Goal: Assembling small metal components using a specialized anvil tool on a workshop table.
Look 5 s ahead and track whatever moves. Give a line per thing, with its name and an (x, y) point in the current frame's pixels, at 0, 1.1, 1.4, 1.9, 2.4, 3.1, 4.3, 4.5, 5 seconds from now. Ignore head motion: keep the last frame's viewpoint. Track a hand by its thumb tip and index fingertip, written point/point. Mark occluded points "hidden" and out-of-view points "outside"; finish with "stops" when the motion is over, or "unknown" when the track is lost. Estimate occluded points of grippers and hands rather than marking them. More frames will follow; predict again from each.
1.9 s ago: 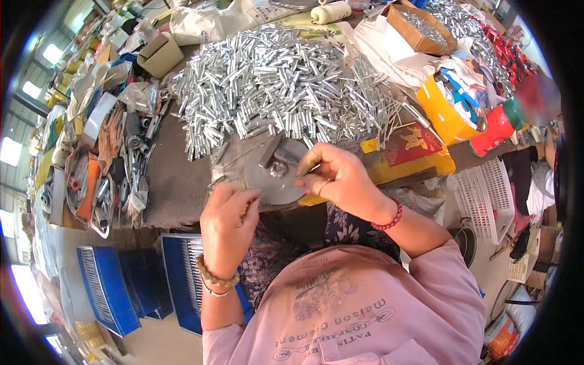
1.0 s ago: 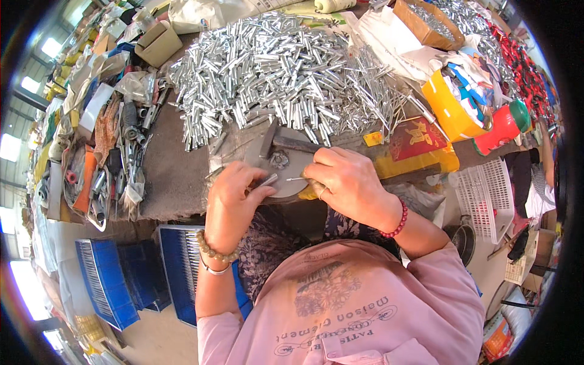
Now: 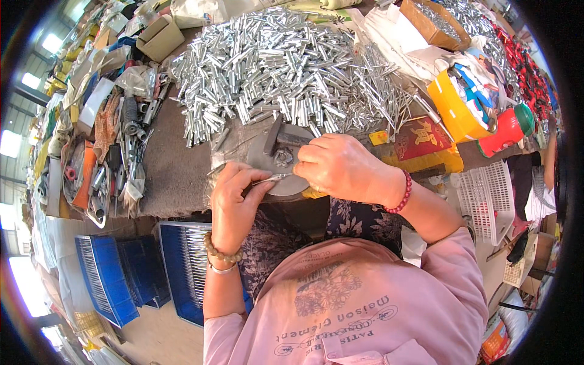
small hammer with dark handle: (295, 139) (295, 139) (295, 139) (295, 139) (295, 139) (295, 139) (313, 154) (311, 167) (302, 151)
short silver metal tube: (268, 179) (269, 187) (268, 182) (291, 174) (287, 178) (281, 182) (276, 181) stops
thin metal rod: (288, 174) (296, 178) (294, 173) (320, 167) hidden hidden (304, 171) (301, 174) (300, 175)
left hand: (268, 186)/(264, 177) (266, 193)/(264, 184) (265, 189)/(263, 180) (291, 177)/(281, 175) (292, 177)/(288, 177) (273, 189)/(271, 180) stops
right hand: (311, 177)/(313, 174) (333, 159)/(331, 154) (360, 128)/(361, 127) (378, 119)/(376, 109) (333, 153)/(324, 139) (294, 173)/(275, 153) (337, 169)/(327, 147) (343, 182)/(328, 163) (326, 169)/(306, 153)

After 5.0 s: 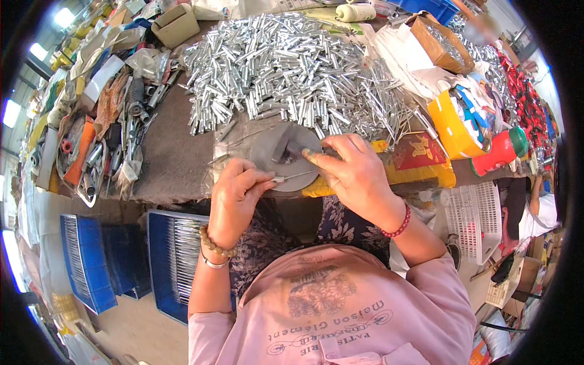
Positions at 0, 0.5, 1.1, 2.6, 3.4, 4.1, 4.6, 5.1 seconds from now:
short silver metal tube: (275, 180) (278, 179) (238, 190) hidden hidden hidden hidden hidden
thin metal rod: (300, 174) (296, 202) (260, 223) hidden hidden hidden hidden hidden
short silver metal tube: hidden hidden hidden hidden (220, 138) (267, 180) (275, 178) (273, 177)
left hand: (269, 186)/(268, 174) (270, 198)/(258, 172) (244, 208)/(224, 189) (144, 220)/(148, 222) (221, 137)/(218, 120) (264, 182)/(263, 173) (267, 185)/(266, 173) (268, 183)/(267, 172)
right hand: (327, 170)/(311, 152) (303, 222)/(301, 207) (297, 235)/(284, 212) (283, 243)/(270, 232) (380, 158)/(384, 143) (385, 125)/(383, 112) (310, 183)/(313, 180) (309, 181)/(311, 181)

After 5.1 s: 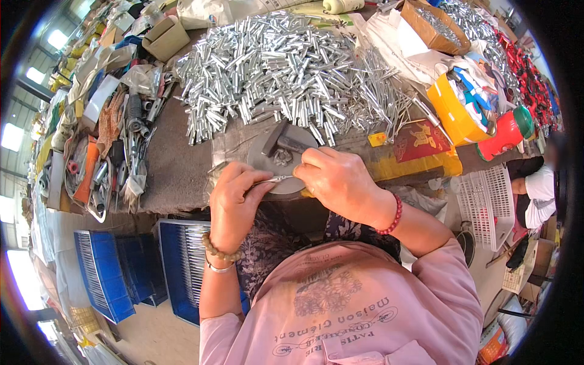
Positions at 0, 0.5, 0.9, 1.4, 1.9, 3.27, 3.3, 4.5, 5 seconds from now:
small hammer with dark handle: (297, 146) (297, 146) (297, 146) (297, 146) (297, 146) hidden hidden (309, 176) (311, 161)
right hand: (308, 181)/(309, 181) (308, 179)/(307, 177) (372, 132)/(371, 129) (362, 128)/(359, 127) (361, 123)/(357, 123) (287, 174)/(266, 146) (286, 174)/(266, 147) (338, 191)/(314, 173) (336, 179)/(315, 157)

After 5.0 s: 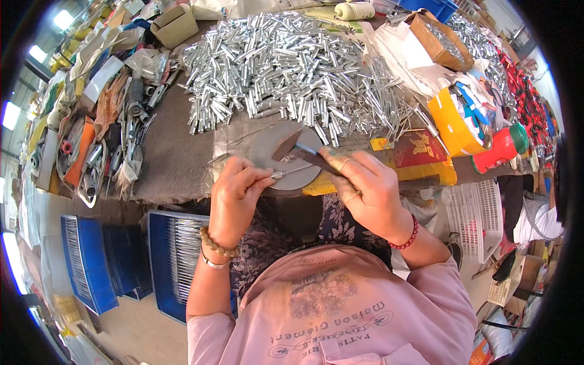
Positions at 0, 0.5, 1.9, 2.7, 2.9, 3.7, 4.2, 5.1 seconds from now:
thin metal rod: (298, 169) (296, 185) (186, 292) hidden hidden hidden hidden hidden
short silver metal tube: hidden hidden hidden hidden hidden hidden (256, 176) (268, 178)
left hand: (267, 183)/(267, 172) (265, 185)/(267, 171) (174, 296)/(171, 295) (147, 279)/(148, 280) (134, 238)/(136, 240) (267, 112)/(262, 107) (264, 176)/(264, 167) (262, 184)/(262, 174)
right hand: (337, 179)/(321, 155) (317, 194)/(317, 186) (295, 225)/(284, 211) (299, 228)/(288, 218) (291, 235)/(280, 225) (310, 231)/(302, 216) (408, 134)/(409, 131) (302, 180)/(302, 178)

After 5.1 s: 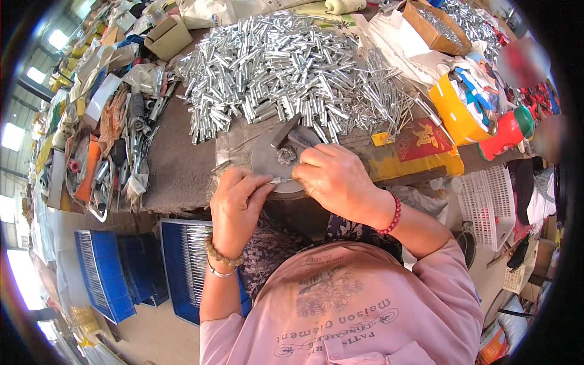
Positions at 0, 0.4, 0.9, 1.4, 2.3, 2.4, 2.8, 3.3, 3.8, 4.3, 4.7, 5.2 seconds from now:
small hammer with dark handle: (303, 141) (303, 141) (303, 141) (303, 141) (303, 141) (303, 141) (303, 141) (312, 163) (294, 157) (316, 144) stops
short silver metal tube: (272, 182) (275, 184) (271, 185) (274, 184) (278, 183) (277, 183) (280, 179) (276, 181) (269, 187) (268, 186) (277, 180) (264, 194)
thin metal rod: (287, 180) (287, 181) (298, 178) (299, 178) hidden hidden hidden (301, 175) (292, 181) (287, 193) (299, 204) (287, 218)
left hand: (266, 188)/(265, 178) (269, 188)/(269, 179) (264, 192)/(264, 183) (268, 190)/(266, 181) (270, 188)/(269, 181) (272, 188)/(269, 183) (273, 187)/(270, 181) (269, 187)/(268, 177) (265, 193)/(263, 186) (257, 192)/(258, 181) (264, 192)/(255, 171) (270, 209)/(252, 189)
right hand: (305, 182)/(305, 180) (304, 183)/(300, 180) (360, 135)/(360, 132) (357, 133)/(361, 130) (293, 178)/(290, 172) (292, 179)/(291, 173) (300, 180)/(300, 173) (338, 182)/(320, 157) (320, 176)/(307, 157) (307, 201)/(311, 193) (309, 222)/(304, 208) (298, 236)/(292, 223)

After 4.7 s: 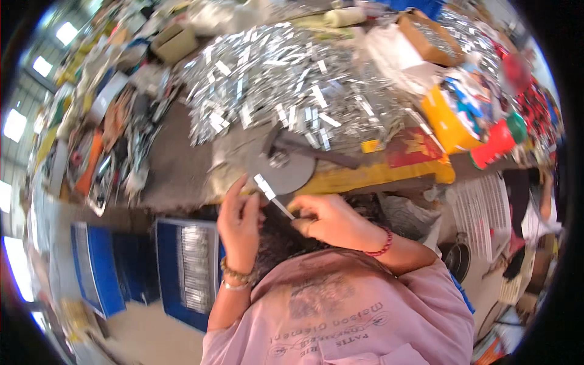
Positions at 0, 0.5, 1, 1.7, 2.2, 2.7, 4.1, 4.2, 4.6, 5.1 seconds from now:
short silver metal tube: (265, 186) (252, 200) (175, 299) hidden hidden hidden hidden hidden hidden hidden
thin metal rod: (285, 210) (273, 223) (185, 292) hidden hidden hidden hidden hidden hidden hidden
left hand: (252, 198)/(244, 178) (257, 214)/(242, 194) (180, 297)/(173, 295) (189, 308)/(186, 308) (184, 267)/(183, 268) (290, 226)/(287, 221) (363, 237)/(370, 229) (353, 226)/(360, 214) (347, 223)/(360, 209) (344, 218)/(355, 212)
right hand: (294, 227)/(290, 214) (284, 241)/(279, 228) (285, 232)/(274, 224) (290, 234)/(280, 229) (301, 226)/(290, 222) (327, 220)/(319, 211) (360, 268)/(360, 264) (358, 266)/(358, 261) (351, 252)/(355, 251) (366, 246)/(367, 240)

